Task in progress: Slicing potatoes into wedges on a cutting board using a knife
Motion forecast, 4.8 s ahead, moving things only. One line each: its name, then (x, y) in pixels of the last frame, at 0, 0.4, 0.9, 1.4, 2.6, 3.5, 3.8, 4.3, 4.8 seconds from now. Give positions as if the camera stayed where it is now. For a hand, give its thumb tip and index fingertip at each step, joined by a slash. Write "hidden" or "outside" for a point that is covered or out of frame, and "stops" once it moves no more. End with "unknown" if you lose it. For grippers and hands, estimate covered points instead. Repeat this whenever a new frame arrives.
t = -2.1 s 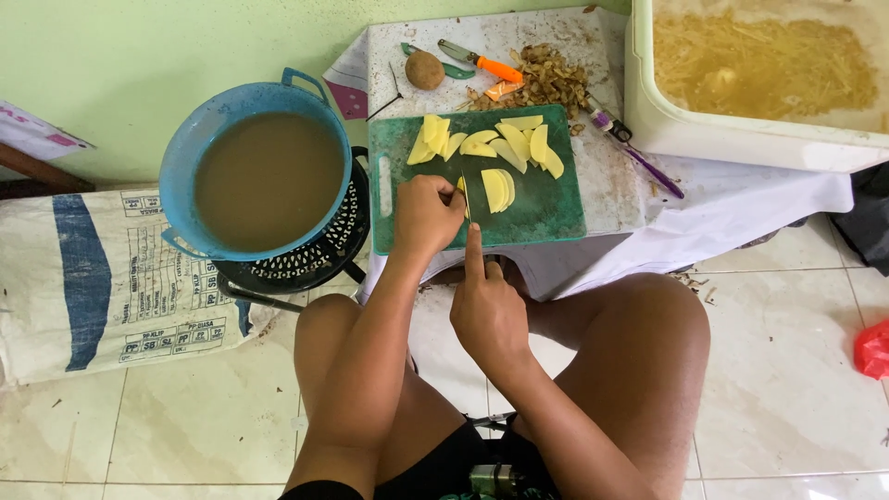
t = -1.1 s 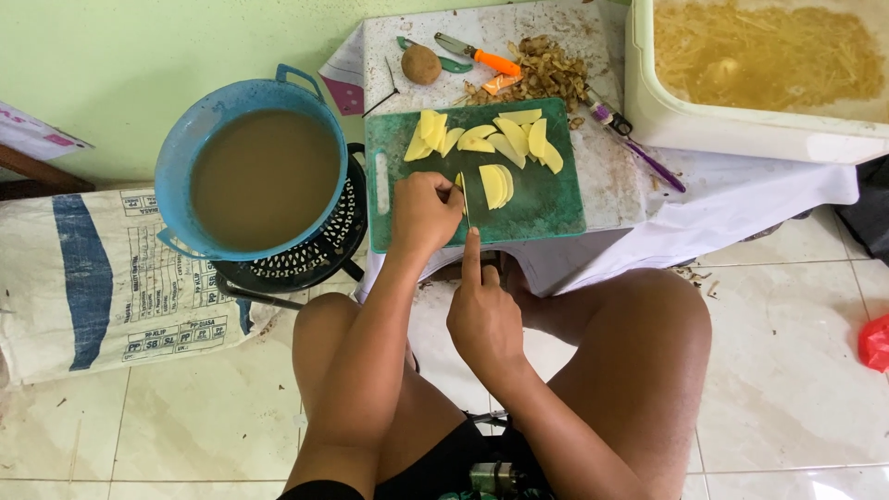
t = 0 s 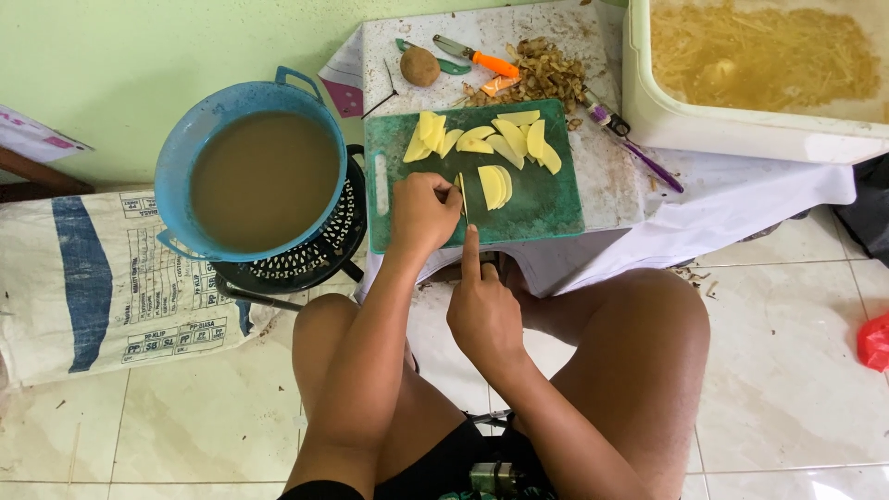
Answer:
black-handled kitchen knife: (467, 219) (463, 204) (465, 222) (471, 250) (500, 240) (543, 238) (533, 237) (470, 241) (470, 233)
right hand: (471, 290)/(475, 230) (463, 267)/(471, 212) (470, 291)/(475, 232) (482, 322)/(484, 264) (510, 300)/(511, 247) (553, 280)/(558, 234) (540, 285)/(546, 236) (482, 291)/(480, 238) (482, 283)/(477, 236)

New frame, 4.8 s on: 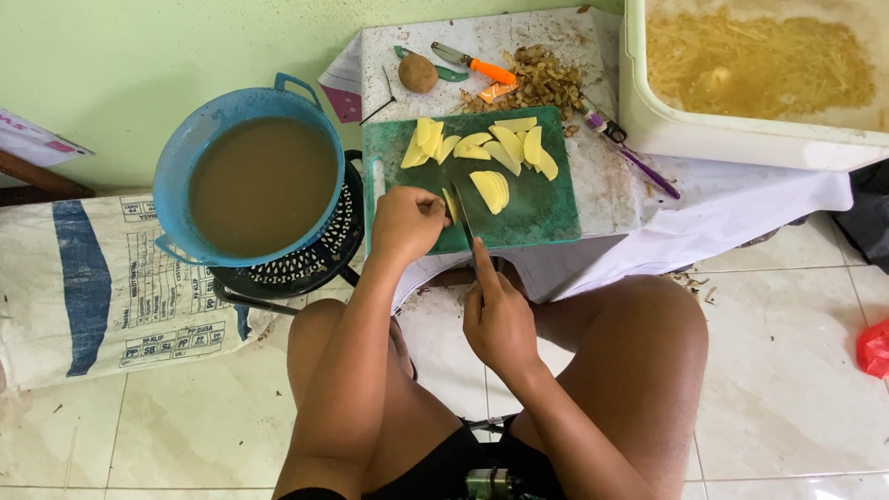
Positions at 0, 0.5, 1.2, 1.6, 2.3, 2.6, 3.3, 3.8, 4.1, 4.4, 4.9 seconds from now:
black-handled kitchen knife: (471, 237) (465, 233) (463, 234) (461, 233) (459, 230) (457, 224) (462, 234) (460, 224) (463, 239) (461, 227) (463, 239)

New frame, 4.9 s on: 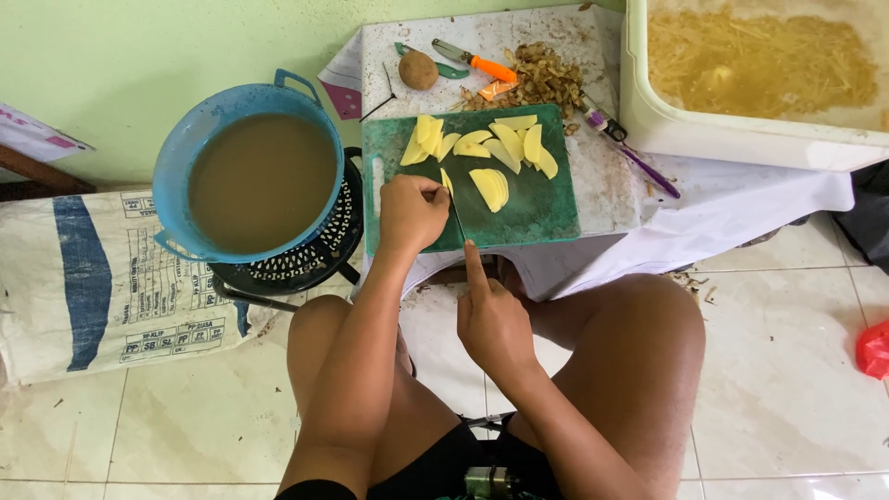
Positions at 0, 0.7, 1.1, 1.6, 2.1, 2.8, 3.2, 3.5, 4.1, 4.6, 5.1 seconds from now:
black-handled kitchen knife: (463, 235) (455, 210) (475, 236) (479, 225) (487, 229) (563, 242) (542, 237) (539, 220) (543, 163) (512, 215) (467, 220)
stack of potato slices: (490, 189) (490, 189) (490, 189) (490, 189) (493, 187) (495, 184) (494, 181) (491, 158) (486, 122) stops
left hand: (439, 195)/(442, 193) (434, 195)/(439, 196) (430, 203)/(432, 205) (454, 198)/(434, 167) (482, 179)/(444, 148) (488, 194)/(489, 184) (489, 196)/(489, 188) (496, 185)/(489, 169) (494, 153)/(480, 133) (431, 196)/(428, 182) (438, 205)/(438, 187)
right hand: (473, 295)/(469, 241) (466, 266)/(463, 216) (491, 289)/(481, 242) (504, 270)/(477, 237) (514, 275)/(486, 241) (583, 279)/(581, 250) (564, 269)/(559, 240) (561, 254)/(554, 223) (562, 198)/(555, 166) (521, 254)/(525, 217) (482, 262)/(474, 225)

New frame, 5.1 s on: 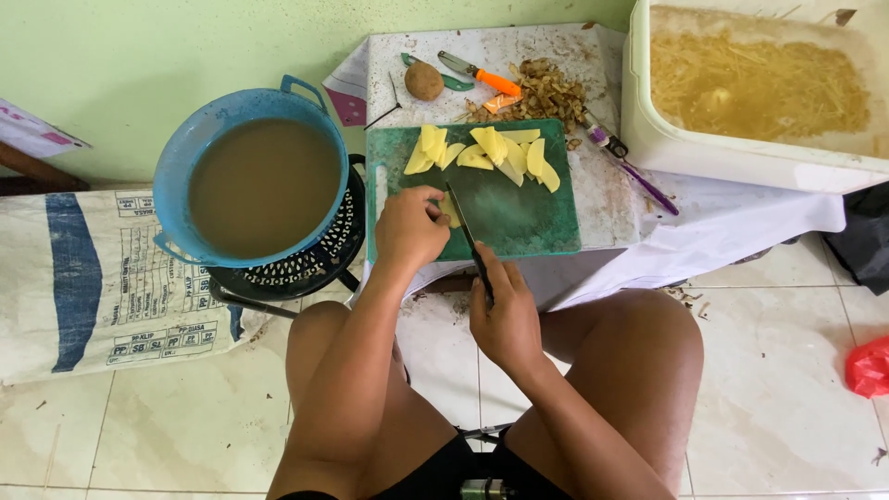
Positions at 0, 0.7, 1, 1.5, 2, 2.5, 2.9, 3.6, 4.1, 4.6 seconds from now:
black-handled kitchen knife: (469, 239) (468, 241) (468, 239) (468, 240) (462, 230) (468, 238) (473, 248) (467, 235) (488, 235) (466, 241)
left hand: (440, 221)/(441, 203) (445, 218)/(447, 215) (446, 217)/(446, 214) (445, 219)/(445, 219) (444, 218)/(444, 217) (445, 220)/(446, 216) (445, 221)/(446, 216) stops
right hand: (483, 281)/(476, 244) (487, 286)/(474, 244) (485, 286)/(473, 245) (483, 287)/(474, 243) (477, 278)/(468, 233) (481, 284)/(474, 243) (492, 297)/(482, 254) (480, 280)/(472, 240) (498, 279)/(493, 239) (480, 288)/(471, 247)

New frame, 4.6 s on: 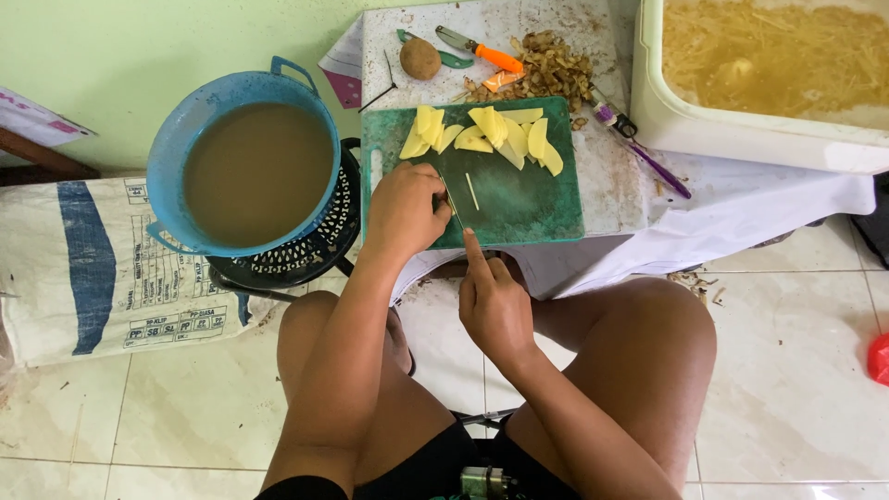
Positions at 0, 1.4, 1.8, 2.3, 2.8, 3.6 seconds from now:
right hand: (477, 273)/(467, 231) (476, 265)/(466, 221) (475, 265)/(465, 222) (478, 270)/(470, 229) (492, 265)/(482, 222) (476, 271)/(464, 227)

